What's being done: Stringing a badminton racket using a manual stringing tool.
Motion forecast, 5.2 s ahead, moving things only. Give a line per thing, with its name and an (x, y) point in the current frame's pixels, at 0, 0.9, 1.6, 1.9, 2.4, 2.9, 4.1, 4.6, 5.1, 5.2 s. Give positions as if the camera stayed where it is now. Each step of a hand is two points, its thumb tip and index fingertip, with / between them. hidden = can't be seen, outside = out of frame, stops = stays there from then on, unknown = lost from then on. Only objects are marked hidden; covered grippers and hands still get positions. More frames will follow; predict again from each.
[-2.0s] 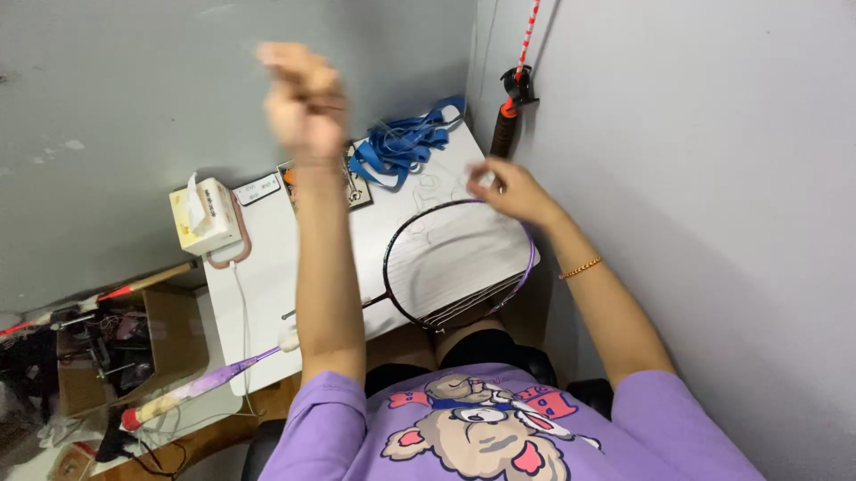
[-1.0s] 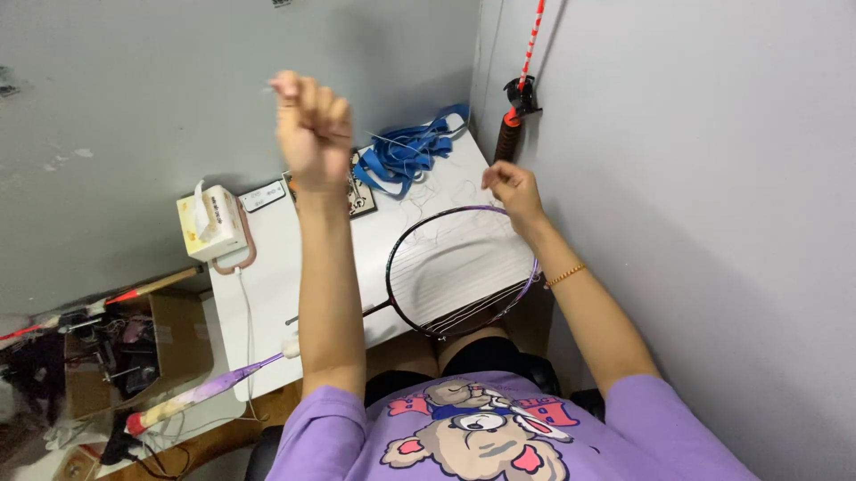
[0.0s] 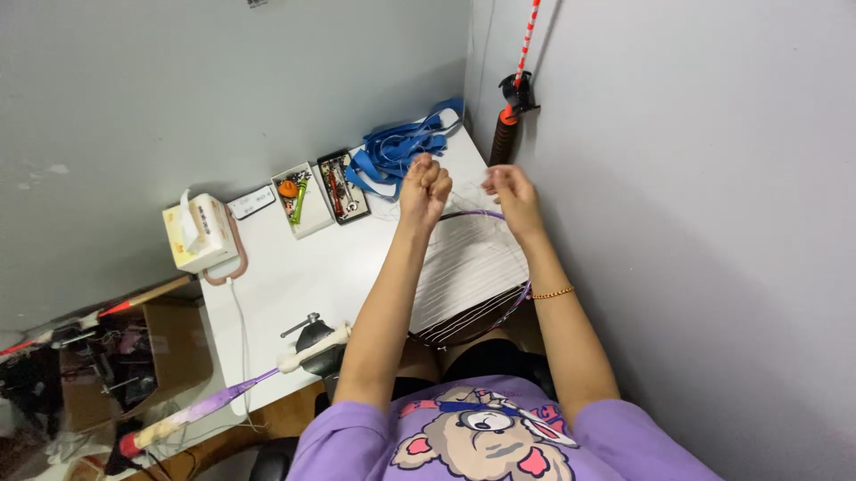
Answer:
white racket string: (461, 198) (439, 197) (427, 200) (430, 201) (427, 204) (435, 203) (470, 197) (441, 203) (445, 211) (445, 217)
left hand: (428, 158)/(426, 160) (354, 153)/(350, 164) (292, 168)/(291, 183) (288, 172)/(288, 183) (279, 181)/(276, 192) (364, 177)/(360, 180) (455, 169)/(456, 188) (290, 180)/(281, 184) (393, 234)/(384, 247) (400, 256)/(398, 261)
right hand: (496, 171)/(488, 175) (493, 180)/(489, 192) (496, 180)/(496, 195) (503, 167)/(501, 174) (490, 203)/(488, 204) (498, 207)/(485, 201) (522, 163)/(527, 174) (523, 171)/(519, 183) (504, 218)/(515, 215) (521, 206)/(525, 214)

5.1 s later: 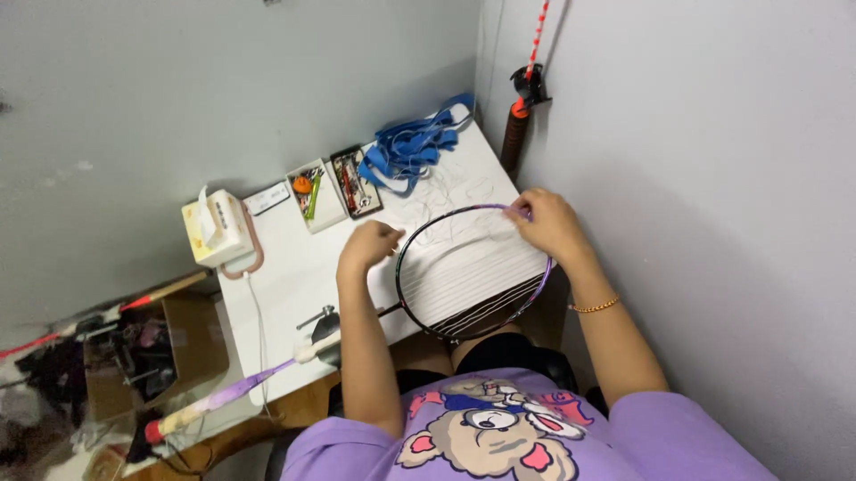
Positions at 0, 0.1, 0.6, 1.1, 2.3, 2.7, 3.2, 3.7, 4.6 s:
white racket string: (448, 207) (448, 213) (442, 221) (429, 222) (421, 247) (432, 225) (336, 278) (431, 226) (340, 264)
left hand: (398, 230)/(390, 244) (405, 252)/(403, 257) (394, 248)/(397, 254) (343, 240)/(381, 253) (244, 277)/(250, 266) (207, 272)/(172, 278) (175, 291)/(212, 308) (334, 271)/(344, 270) (197, 283)/(200, 257)
right hand: (506, 212)/(517, 209) (523, 200)/(527, 208) (512, 127)/(526, 83) (484, 179)/(493, 156) (343, 302)/(313, 277) (349, 224)/(356, 242) (360, 279)/(364, 279) (309, 255)/(311, 257) (360, 262)/(366, 271)

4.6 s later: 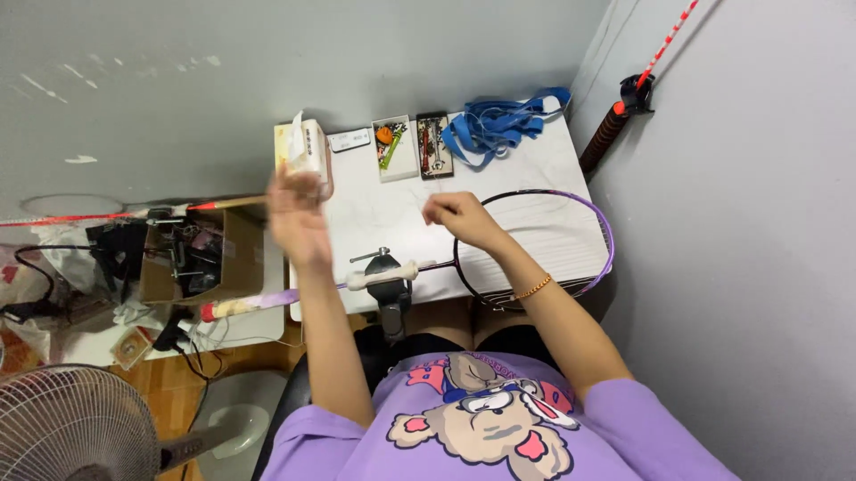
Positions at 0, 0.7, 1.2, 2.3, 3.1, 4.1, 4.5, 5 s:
white racket string: (408, 207) (403, 206) (430, 220) (464, 209) (510, 200) (480, 197) (477, 199) (448, 209)
left hand: (279, 187)/(286, 165) (346, 198)/(333, 164) (374, 198)/(389, 211) (401, 203)/(415, 210) (578, 187)/(582, 182) (542, 152)/(547, 157) (506, 197)/(500, 182) (432, 199)/(435, 202)
right hand: (426, 211)/(429, 221) (426, 187)/(425, 195) (445, 236)/(445, 220) (600, 146)/(600, 146) (622, 115)/(615, 110) (688, 75)/(682, 79) (575, 157)/(575, 147) (470, 204)/(471, 200)

